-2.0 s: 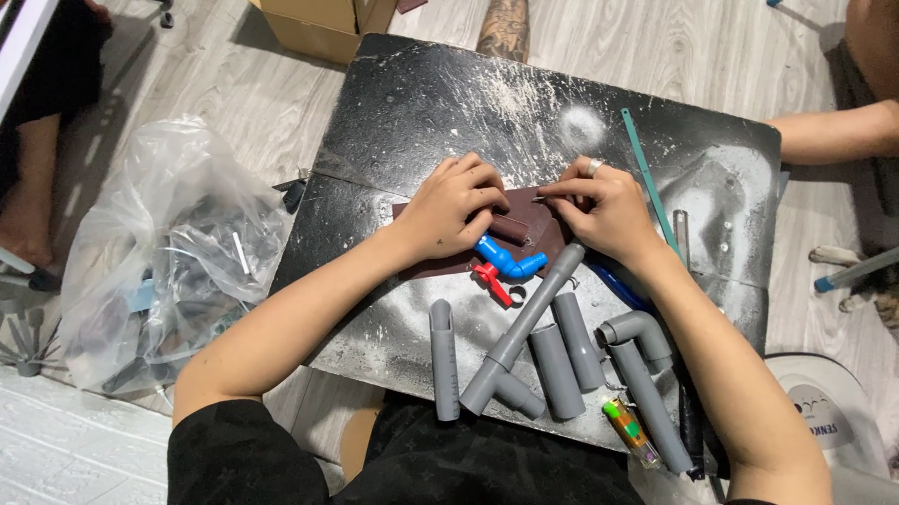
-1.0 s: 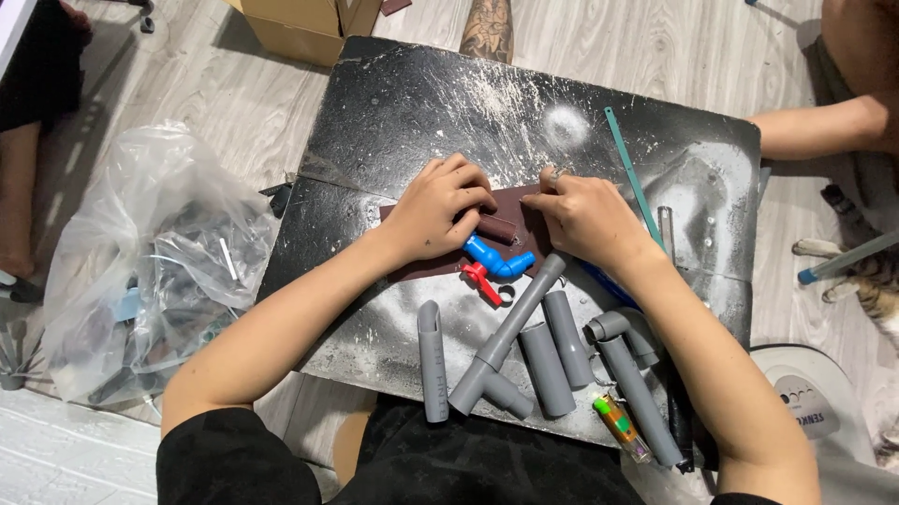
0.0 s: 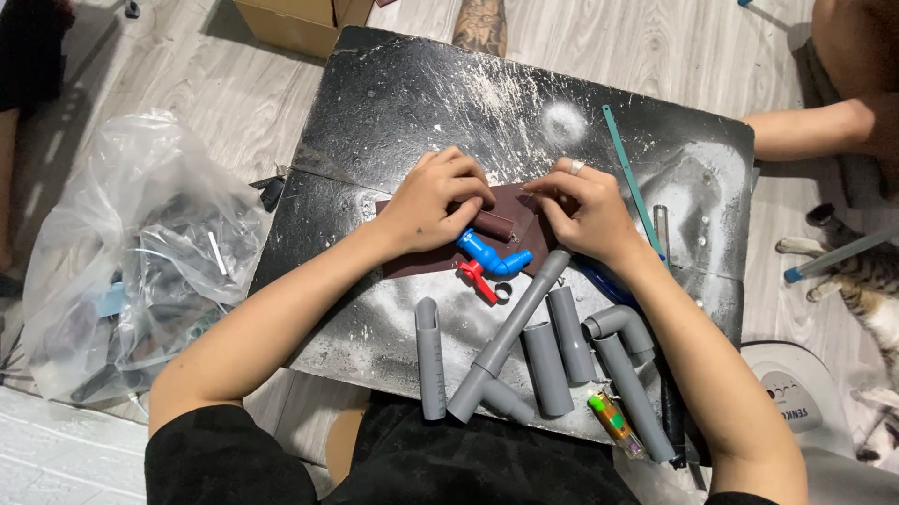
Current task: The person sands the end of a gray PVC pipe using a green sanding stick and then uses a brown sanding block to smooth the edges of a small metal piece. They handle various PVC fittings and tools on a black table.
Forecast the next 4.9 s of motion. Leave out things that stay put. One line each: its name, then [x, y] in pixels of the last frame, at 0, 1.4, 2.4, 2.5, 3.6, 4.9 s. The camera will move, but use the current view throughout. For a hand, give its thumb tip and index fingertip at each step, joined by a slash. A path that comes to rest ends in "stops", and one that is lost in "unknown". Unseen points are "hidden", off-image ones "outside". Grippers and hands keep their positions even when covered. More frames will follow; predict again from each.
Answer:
brown sandpaper roll: [486, 223] [489, 194] [480, 180] [474, 170] [451, 142] [432, 149]
small thin silvery wire piece: [524, 198] [517, 200] [523, 194] [526, 192] [532, 212] [512, 213]
left hand: [476, 201]/[481, 206] [480, 197]/[498, 182] [473, 183]/[490, 171] [468, 175]/[485, 163] [448, 142]/[471, 132] [500, 204]/[496, 206]
right hand: [538, 195]/[529, 194] [526, 207]/[526, 193] [537, 199]/[546, 196] [537, 200]/[547, 195] [643, 131]/[645, 130] [521, 204]/[520, 199]

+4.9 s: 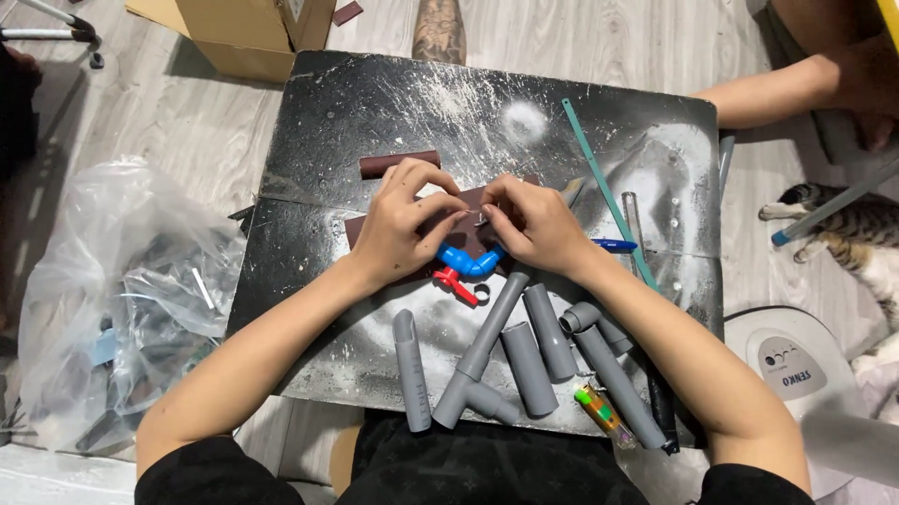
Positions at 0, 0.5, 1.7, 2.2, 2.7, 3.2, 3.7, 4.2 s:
small thin silvery wire piece: [479, 217] [479, 217] hidden hidden [498, 218] [493, 214] [489, 210] hidden
left hand: [463, 211]/[460, 213] [467, 207]/[464, 206] [503, 251]/[498, 257] [460, 188]/[466, 184] [486, 235]/[498, 231] [479, 210]/[494, 189] [476, 207]/[489, 189] [484, 228]/[495, 197]
right hand: [486, 208]/[485, 203] [480, 209]/[481, 205] [485, 222]/[490, 212] [488, 222]/[493, 216] [505, 197]/[504, 191] [494, 211]/[497, 208] [501, 205]/[500, 195] [492, 213]/[482, 175]

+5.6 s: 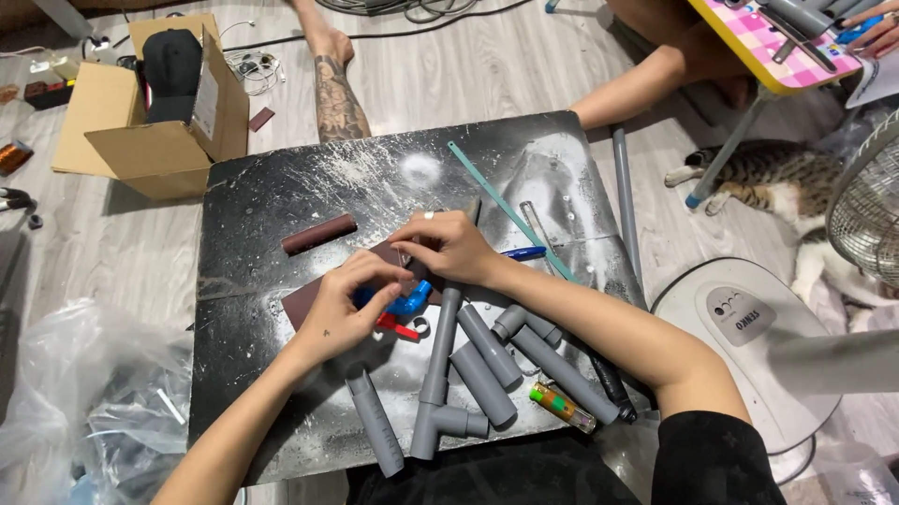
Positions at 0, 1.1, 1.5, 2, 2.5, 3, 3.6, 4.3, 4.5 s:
small thin silvery wire piece: [405, 261] [396, 263] [394, 261] [389, 262] [393, 259] [390, 263] [399, 259] [372, 262] hidden
left hand: [400, 284]/[409, 274] [395, 276]/[398, 259] [380, 263]/[381, 242] [385, 287]/[386, 276] [384, 277]/[385, 254] [385, 281]/[388, 260] [390, 287]/[393, 260] [374, 271]/[376, 240] [373, 268]/[376, 243]
right hand: [398, 243]/[395, 242] [397, 252]/[394, 256] [390, 255]/[388, 255] [385, 250]/[383, 253] [418, 248]/[376, 235] [389, 250]/[379, 250] [394, 241]/[384, 238] [382, 265]/[384, 270] [383, 267]/[387, 271]

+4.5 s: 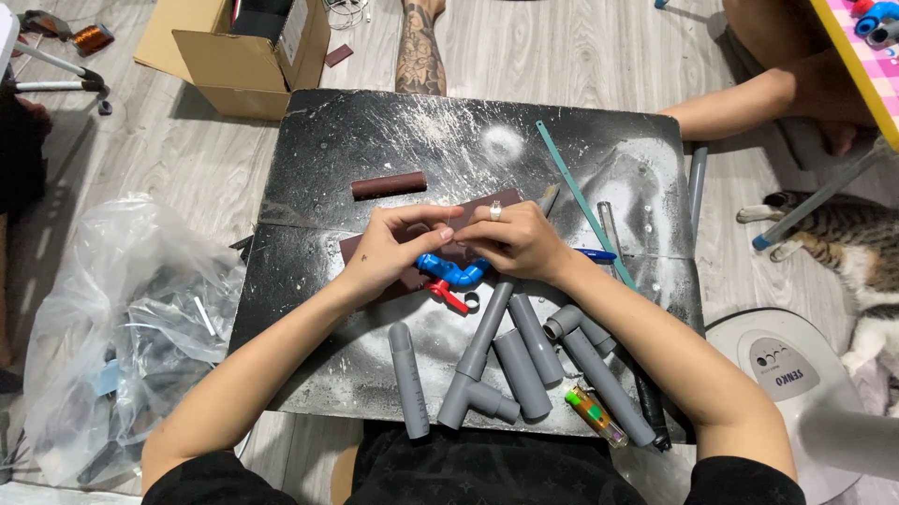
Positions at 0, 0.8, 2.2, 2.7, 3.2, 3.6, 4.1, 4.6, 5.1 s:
left hand: [454, 234]/[461, 208] [442, 224]/[451, 204] [449, 238]/[463, 217] [442, 240]/[454, 222] [449, 249]/[461, 232] [455, 255]/[469, 229] [455, 243]/[465, 215] stops
right hand: [461, 235]/[463, 240] [461, 245]/[462, 250] [467, 234]/[464, 235] [466, 229]/[465, 231] [469, 216]/[466, 220] [469, 222]/[464, 227] [471, 221]/[465, 224] [468, 228]/[467, 232] [468, 220]/[469, 226]

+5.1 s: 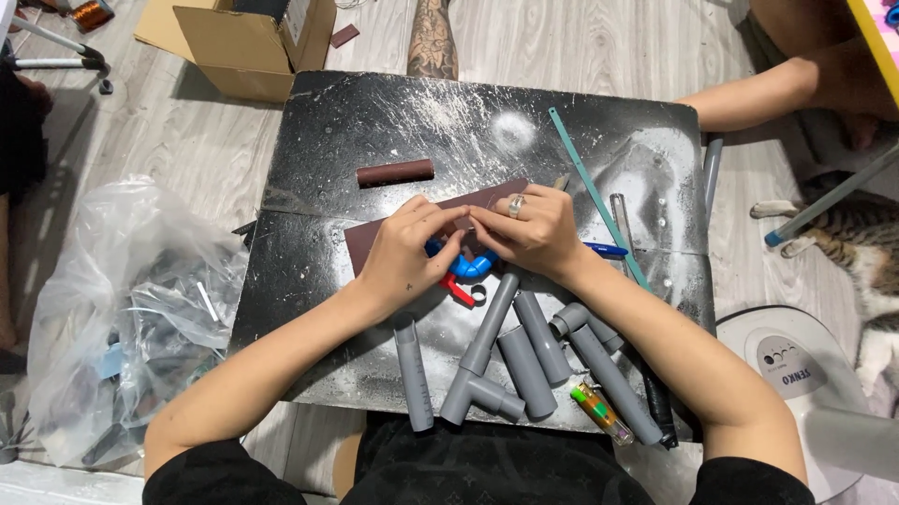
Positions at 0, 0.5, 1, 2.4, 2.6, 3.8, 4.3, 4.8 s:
left hand: [459, 231]/[468, 210] [462, 234]/[472, 209] [460, 236]/[469, 216] [465, 219]/[472, 223] [482, 225]/[493, 228] [475, 225]/[472, 238] [465, 228]/[461, 235] [465, 231]/[463, 230]
right hand: [476, 211]/[477, 218] [470, 225]/[470, 225] [474, 215]/[476, 218] [466, 244]/[483, 235] [468, 249]/[474, 230] [480, 220]/[477, 224] [477, 224]/[477, 227] [477, 227]/[472, 226]

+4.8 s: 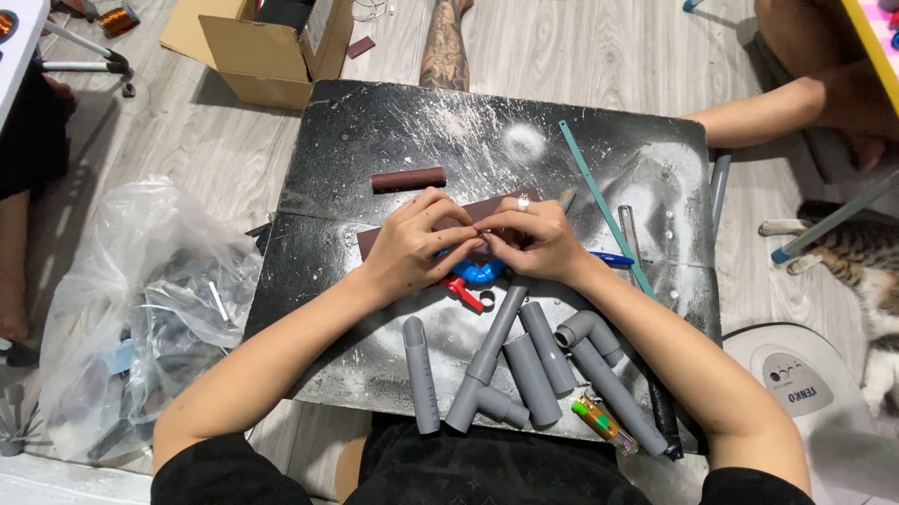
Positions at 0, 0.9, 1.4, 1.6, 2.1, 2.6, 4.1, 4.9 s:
left hand: [475, 234]/[472, 233] [465, 227]/[474, 220] [465, 228]/[472, 222] [467, 226]/[473, 223] [467, 230]/[481, 222] [467, 232]/[488, 201] [468, 230]/[474, 185] [463, 213]/[463, 209]
right hand: [486, 231]/[481, 230] [482, 226]/[472, 208] [488, 221]/[471, 206] [492, 215]/[471, 206] [500, 213]/[470, 214] [489, 221]/[480, 217] [499, 222]/[502, 234] [499, 219]/[503, 224]

